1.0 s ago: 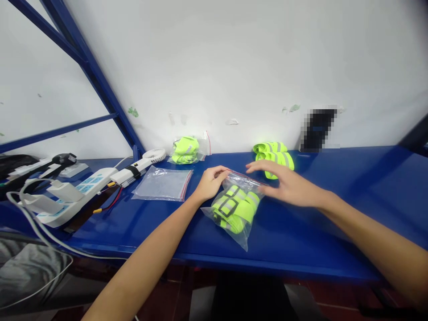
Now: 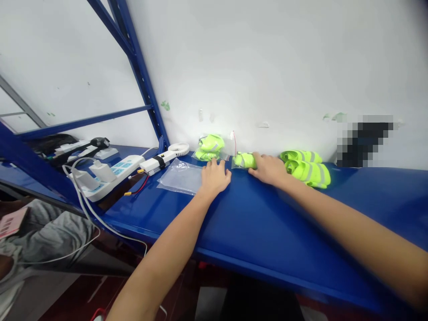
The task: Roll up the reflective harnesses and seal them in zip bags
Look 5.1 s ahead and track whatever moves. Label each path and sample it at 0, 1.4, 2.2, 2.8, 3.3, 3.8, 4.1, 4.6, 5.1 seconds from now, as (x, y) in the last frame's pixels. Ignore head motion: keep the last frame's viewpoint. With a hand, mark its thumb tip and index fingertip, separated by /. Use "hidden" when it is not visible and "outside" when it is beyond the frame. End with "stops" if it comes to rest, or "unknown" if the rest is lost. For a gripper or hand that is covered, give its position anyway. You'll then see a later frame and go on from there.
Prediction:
zip bag with rolled reflective harness: (246, 160) (260, 155) stops
neon yellow reflective harness: (310, 174) (292, 181) (293, 198) (291, 201) (285, 213) (293, 220) (293, 223) (295, 229) (296, 235)
clear zip bag with red seal: (183, 177) (211, 181) (228, 181) stops
left hand: (227, 170)/(224, 165) (256, 170)/(263, 170) (274, 204)/(286, 182) (274, 198)/(288, 176) (270, 185)/(274, 167) (279, 186)/(273, 169) (277, 189)/(273, 173) (276, 187)/(277, 161) (271, 191)/(281, 177)
right hand: (250, 169)/(255, 159) (301, 193)/(294, 177) (305, 199)/(287, 179) (303, 169)/(287, 168) (303, 176)/(287, 173) (305, 190)/(286, 173) (301, 195)/(284, 175) (298, 178)/(294, 187) (300, 174)/(282, 170)

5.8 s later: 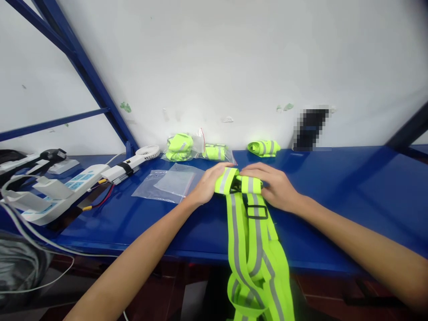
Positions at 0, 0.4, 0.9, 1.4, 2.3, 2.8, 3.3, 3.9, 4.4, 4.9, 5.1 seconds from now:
neon yellow reflective harness: (253, 234) (248, 231) (242, 231) (239, 233) (239, 234) (239, 234) (239, 235) (238, 234) stops
left hand: (224, 165)/(234, 165) (224, 169)/(225, 155) (223, 167)/(222, 159) (230, 169)/(228, 162) (228, 178)/(229, 164) (233, 179)/(230, 168) (234, 180)/(230, 168) (231, 178)/(224, 166) (229, 174)/(226, 166) (232, 176)/(229, 163) (234, 178)/(228, 163)
right hand: (249, 184)/(239, 176) (250, 167)/(249, 175) (235, 163)/(229, 168) (236, 174)/(234, 173) (235, 178)/(234, 170) (237, 178)/(241, 164) (236, 177)/(240, 166) (232, 182)/(235, 166) (235, 176)/(238, 161) (235, 176)/(242, 158) (235, 177)/(242, 160)

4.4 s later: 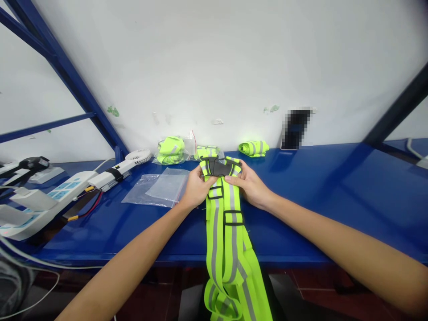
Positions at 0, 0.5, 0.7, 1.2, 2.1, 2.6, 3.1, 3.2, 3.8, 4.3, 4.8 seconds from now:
neon yellow reflective harness: (229, 232) (229, 231) (229, 231) (230, 233) (229, 229) (232, 225) (236, 226) (236, 227) (235, 226) (236, 225) (233, 223)
left hand: (220, 176)/(217, 168) (222, 178)/(219, 165) (224, 179)/(219, 164) (214, 167)/(219, 165) (217, 177)/(211, 155) (218, 175)/(213, 154) (221, 177)/(219, 167) (220, 177)/(218, 167) (212, 175)/(218, 166) (218, 176)/(215, 157) (222, 176)/(218, 163)
right hand: (225, 177)/(227, 163) (224, 177)/(232, 160) (224, 178)/(232, 161) (226, 176)/(232, 165) (234, 175)/(232, 161) (232, 174)/(230, 158) (232, 176)/(229, 163) (233, 176)/(228, 164) (231, 171)/(224, 164) (230, 180)/(227, 165) (230, 178)/(230, 164)

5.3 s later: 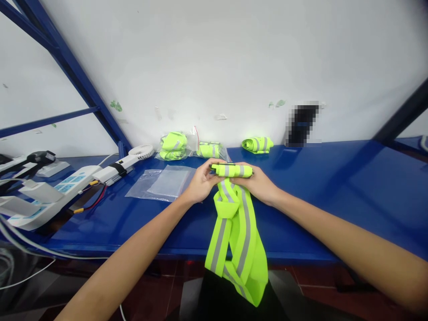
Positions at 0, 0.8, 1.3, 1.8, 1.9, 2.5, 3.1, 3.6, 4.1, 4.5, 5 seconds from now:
neon yellow reflective harness: (235, 221) (234, 221) (229, 215) (229, 211) (230, 211) (232, 211) (235, 208) (230, 203) stops
left hand: (227, 177)/(225, 165) (227, 175)/(223, 167) (216, 173)/(222, 165) (230, 179)/(222, 154) (230, 178)/(215, 149) (232, 177)/(229, 168) (221, 170)/(225, 166) (224, 166)/(221, 157) (222, 166)/(219, 155) (226, 170)/(222, 157) (223, 175)/(221, 157)
right hand: (229, 180)/(229, 168) (228, 183)/(229, 162) (231, 172)/(230, 156) (233, 167)/(234, 153) (235, 165)/(235, 152) (239, 164)/(236, 151) (240, 162)/(238, 146) (234, 168)/(241, 144) (228, 177)/(231, 158) (228, 175)/(232, 159) (235, 167)/(230, 158)

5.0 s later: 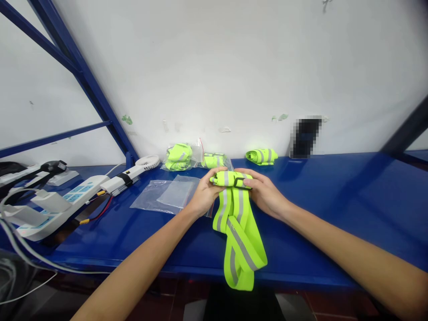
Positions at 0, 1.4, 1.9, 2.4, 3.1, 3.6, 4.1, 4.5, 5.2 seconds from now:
neon yellow reflective harness: (236, 214) (232, 194) (236, 188) (234, 183) (240, 185) (247, 181) (244, 187) stops
left hand: (229, 188)/(226, 169) (229, 192)/(224, 173) (217, 182)/(228, 166) (230, 187)/(218, 160) (237, 191)/(234, 173) (237, 200)/(244, 178) (236, 198)/(244, 196) (237, 201)/(242, 199) (241, 207)/(246, 194)
right hand: (241, 180)/(236, 171) (243, 175)/(230, 177) (245, 183)/(244, 173) (242, 189)/(243, 164) (238, 187)/(238, 175) (248, 173)/(244, 168) (244, 177)/(240, 173) (246, 174)/(241, 171) (243, 179)/(239, 174)

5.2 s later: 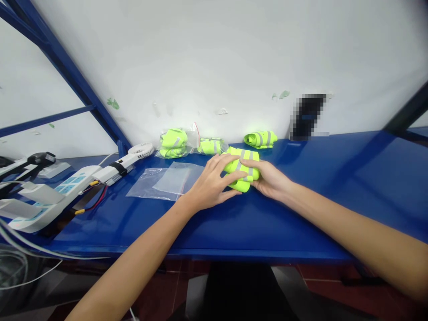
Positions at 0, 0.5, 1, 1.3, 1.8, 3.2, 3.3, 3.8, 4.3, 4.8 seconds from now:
neon yellow reflective harness: (242, 169) (239, 171) (237, 176) (236, 175) (234, 174) (242, 165) (242, 165) (238, 172) stops
clear zip bag with red seal: (179, 179) (179, 179) (179, 179) (179, 179) (184, 182) (194, 185) (195, 184) (195, 182) (194, 179) (197, 178)
left hand: (239, 191)/(244, 177) (239, 183)/(236, 180) (233, 175)/(229, 180) (230, 173)/(227, 183) (214, 171)/(214, 166) (227, 202)/(225, 170) (227, 201)/(225, 171) (229, 195)/(222, 170) (230, 191)/(223, 155) (235, 196)/(231, 158)
right hand: (240, 162)/(236, 158) (235, 174)/(237, 150) (235, 180)/(234, 161) (230, 195)/(232, 164) (234, 176)/(238, 161) (241, 165)/(248, 153) (241, 166)/(248, 153) (236, 171)/(241, 159) (238, 171)/(240, 158) (236, 175)/(236, 161)

